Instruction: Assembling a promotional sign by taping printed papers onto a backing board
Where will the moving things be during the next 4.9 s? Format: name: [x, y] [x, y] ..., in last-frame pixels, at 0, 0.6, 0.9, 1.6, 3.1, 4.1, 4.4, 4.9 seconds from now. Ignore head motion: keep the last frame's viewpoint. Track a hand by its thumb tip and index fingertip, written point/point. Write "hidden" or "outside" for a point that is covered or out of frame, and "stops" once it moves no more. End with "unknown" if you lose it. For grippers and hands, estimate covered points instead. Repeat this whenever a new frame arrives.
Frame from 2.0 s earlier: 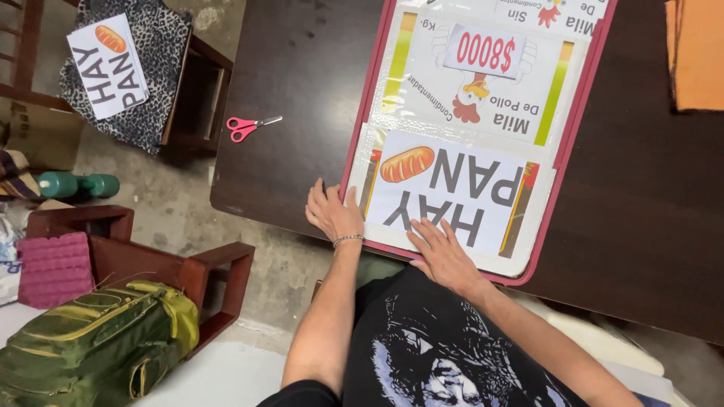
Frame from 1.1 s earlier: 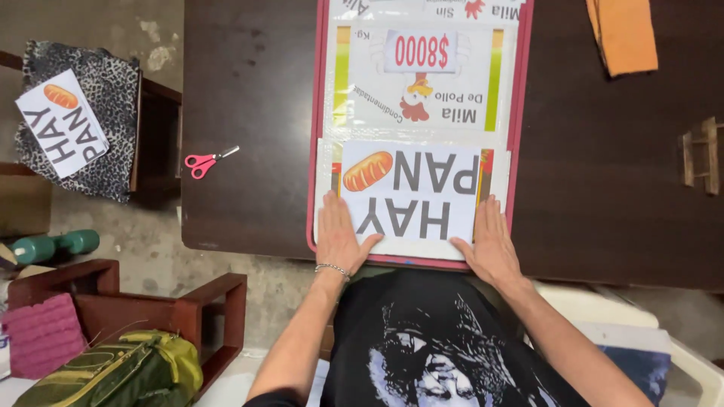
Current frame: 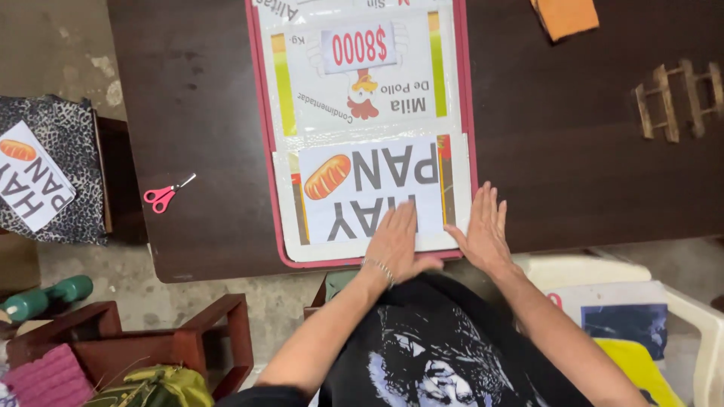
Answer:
left hand: [445, 271]/[415, 210] [468, 291]/[446, 221] [475, 280]/[452, 214] [466, 290]/[457, 235] [455, 271]/[434, 217] [399, 265]/[352, 226] [383, 262]/[338, 220] [363, 252]/[329, 221]
right hand: [443, 225]/[479, 191] [441, 240]/[478, 189] [445, 240]/[478, 189] [450, 243]/[478, 190] [440, 240]/[479, 187] stops

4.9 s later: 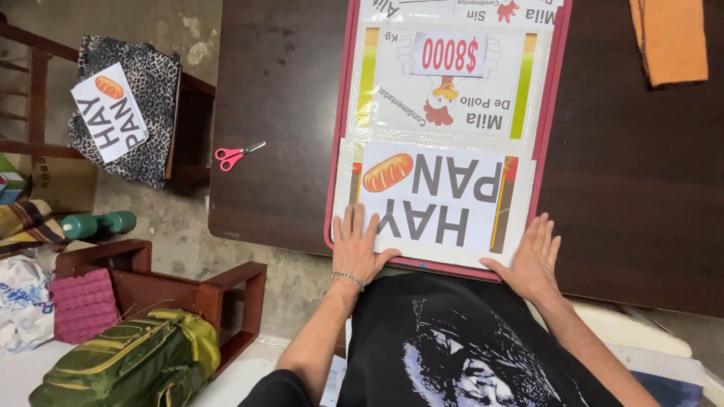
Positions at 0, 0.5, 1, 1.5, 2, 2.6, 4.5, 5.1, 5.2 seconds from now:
strip of clear tape: hidden hidden hidden hidden hidden hidden [256, 239] [167, 276] [165, 272]
left hand: [402, 253]/[375, 215] [379, 234]/[352, 203] [406, 267]/[379, 221] [403, 258]/[370, 206] [392, 256]/[368, 202] [294, 229]/[282, 211] [251, 239]/[254, 234] [171, 267]/[175, 264] [165, 263]/[166, 259]
right hand: [482, 263]/[536, 219] [482, 262]/[539, 219] [479, 261]/[536, 219] [480, 262]/[536, 217] [421, 251]/[445, 213] [454, 216]/[454, 187] [298, 215]/[297, 203] [162, 279]/[156, 236] [158, 267]/[153, 245]

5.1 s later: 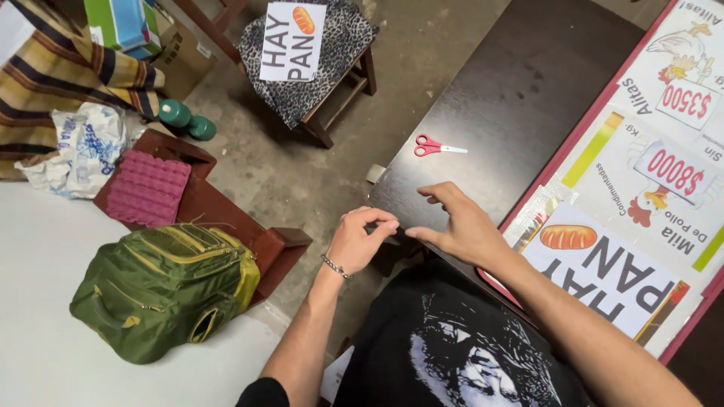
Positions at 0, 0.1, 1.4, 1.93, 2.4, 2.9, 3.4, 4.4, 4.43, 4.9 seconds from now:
strip of clear tape: [385, 230] [397, 227] [640, 293] [589, 302] [592, 284] [588, 282] [584, 284] stops
left hand: [395, 224]/[398, 223] [403, 219]/[404, 217] [534, 243]/[533, 234] [521, 251]/[518, 245] [519, 231]/[522, 224] [513, 235]/[511, 211] [516, 241]/[509, 214] [515, 240]/[515, 202] stops
right hand: [412, 235]/[420, 194] [416, 223]/[418, 201] outside [664, 354]/[673, 352] [673, 338]/[676, 335] [663, 344]/[674, 334] [652, 338]/[654, 336] [649, 334]/[664, 329] stops

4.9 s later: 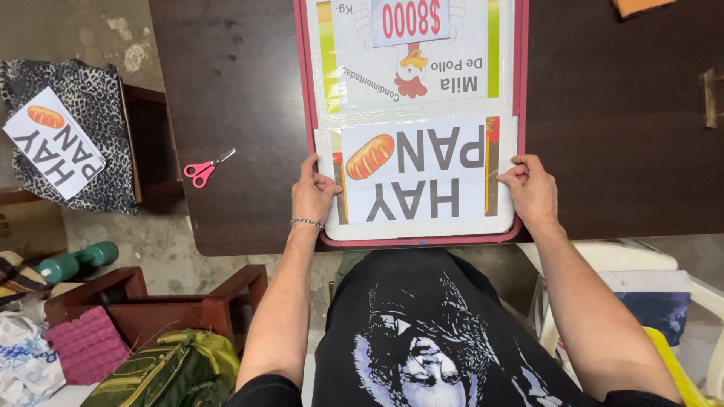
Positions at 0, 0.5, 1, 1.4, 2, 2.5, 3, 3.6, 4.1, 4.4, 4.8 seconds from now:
left hand: [340, 190]/[316, 156] [339, 191]/[316, 158] [340, 191]/[309, 160] [340, 189]/[310, 158] [338, 186]/[309, 167] [433, 241]/[414, 192] [429, 222]/[403, 176] [419, 217]/[391, 172] [408, 214]/[376, 168] [389, 210]/[345, 168] [421, 241]/[400, 191]

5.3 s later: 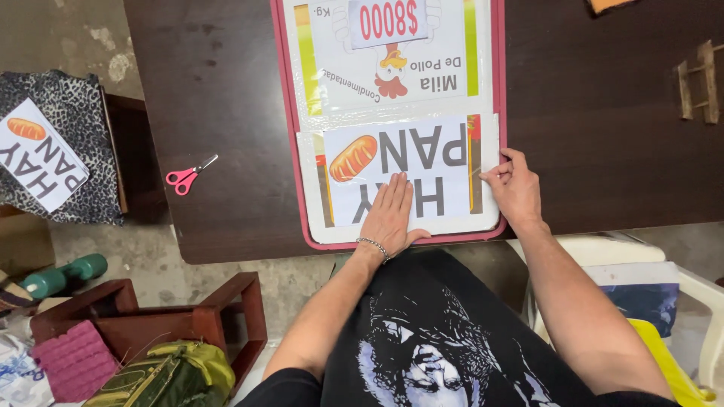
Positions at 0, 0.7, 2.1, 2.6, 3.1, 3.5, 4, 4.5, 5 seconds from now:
left hand: [432, 238]/[411, 184] [487, 221]/[453, 166] [436, 230]/[424, 193] [432, 233]/[426, 195] [451, 227]/[449, 179] [446, 231]/[447, 177] [458, 231]/[453, 174] [461, 239]/[467, 180] [483, 239]/[485, 177]
right hand: [483, 176]/[501, 153] [491, 177]/[509, 149] [435, 221]/[442, 185] [449, 209]/[474, 174] [478, 202]/[513, 170] [473, 203]/[507, 166] stops

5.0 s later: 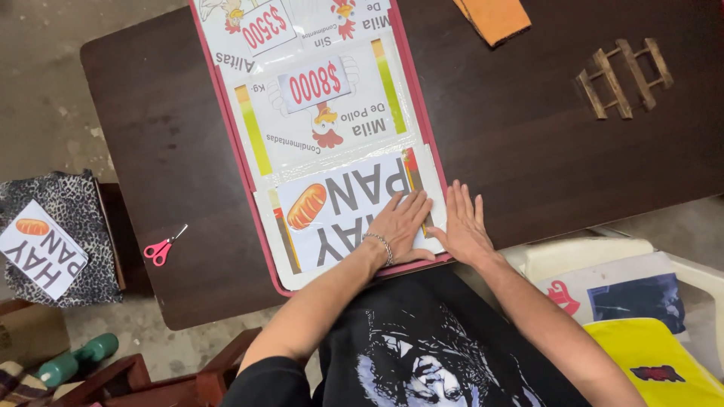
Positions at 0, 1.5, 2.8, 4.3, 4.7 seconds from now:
left hand: [435, 262]/[429, 203] [364, 246]/[336, 216] [334, 241]/[304, 223] [259, 226]/[243, 207] [257, 258]/[244, 240]
right hand: [426, 229]/[449, 190] [430, 227]/[455, 187] [431, 228]/[456, 187] [299, 224]/[288, 212] [289, 214]/[289, 216]

